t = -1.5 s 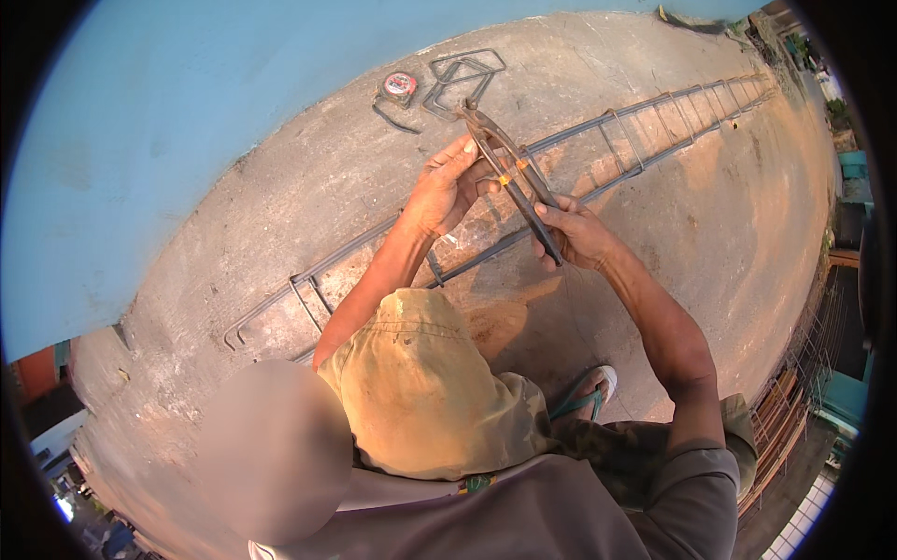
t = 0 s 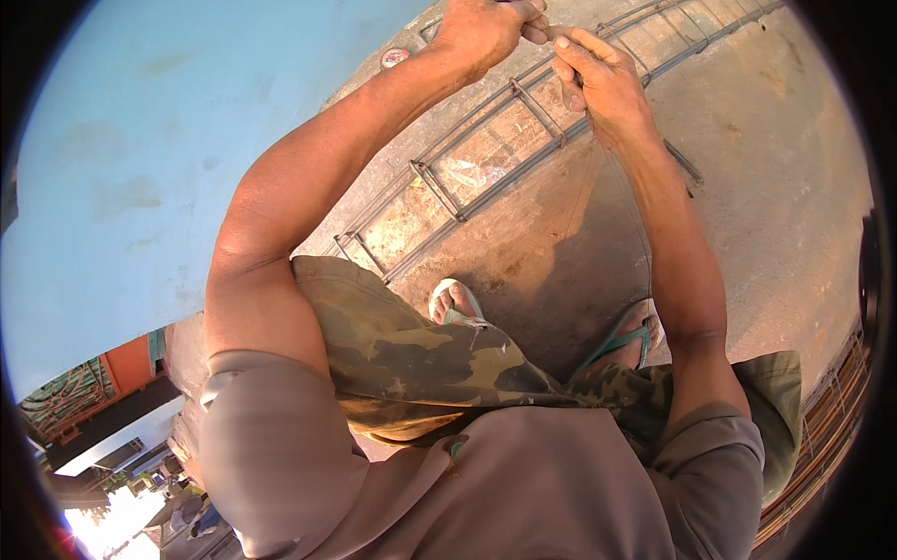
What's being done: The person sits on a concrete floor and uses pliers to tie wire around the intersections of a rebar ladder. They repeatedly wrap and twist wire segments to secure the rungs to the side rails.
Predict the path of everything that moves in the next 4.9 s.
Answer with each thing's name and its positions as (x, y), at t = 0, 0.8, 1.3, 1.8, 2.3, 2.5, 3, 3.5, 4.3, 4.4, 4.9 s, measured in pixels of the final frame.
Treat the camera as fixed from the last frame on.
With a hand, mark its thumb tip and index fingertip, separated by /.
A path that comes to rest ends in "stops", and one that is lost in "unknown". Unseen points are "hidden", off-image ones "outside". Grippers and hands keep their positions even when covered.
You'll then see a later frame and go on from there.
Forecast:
long-handled metal pliers: (676, 154) (676, 154) (676, 154) (676, 154) (676, 154) (676, 154) (676, 154) (676, 154) (676, 154) (676, 154) (664, 139)
short piece of thin tie wire: (547, 34) (462, 212) (460, 225) (458, 222) (456, 219) (448, 222) (460, 220) stops
left hand: (540, 14)/(542, 19) (452, 197)/(449, 197) (465, 247)/(465, 239) (465, 241)/(453, 234) (452, 229)/(450, 217) (442, 219)/(441, 208) (449, 216)/(446, 209) (465, 233)/(462, 219) (463, 231)/(444, 219) (470, 240)/(454, 231) (486, 217)/(503, 231)
right hand: (554, 52)/(540, 53) (482, 224)/(473, 219) (468, 225)/(460, 225) (460, 224)/(459, 232) (458, 225)/(477, 237) (459, 224)/(472, 234) (466, 221)/(474, 228) (492, 250)/(491, 243) (566, 155)/(580, 138) (621, 137)/(638, 107) (672, 166)/(681, 163)

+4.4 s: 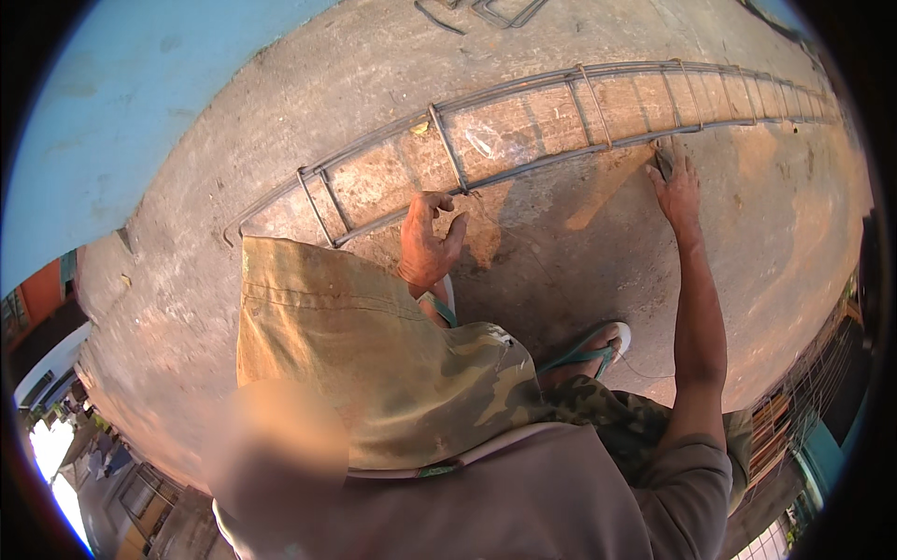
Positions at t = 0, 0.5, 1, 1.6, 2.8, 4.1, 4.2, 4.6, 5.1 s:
long-handled metal pliers: (669, 171) (675, 178) (546, 182) (504, 204) (534, 235) (548, 228) (551, 231) (547, 225) (550, 259)
left hand: (463, 218)/(448, 202) (486, 196)/(498, 215) (496, 205)/(490, 225) (495, 224)/(489, 240) (533, 249)/(550, 226) (541, 242)/(554, 221) (541, 240)/(554, 220) (537, 241)/(551, 215) (537, 245)/(542, 209)
right hand: (644, 163)/(670, 143) (669, 203)/(678, 204) (583, 201)/(558, 181) (536, 232)/(527, 214) (576, 269)/(576, 232) (587, 247)/(586, 223) (584, 259)/(585, 236) (584, 259)/(589, 221) (584, 289)/(592, 296)

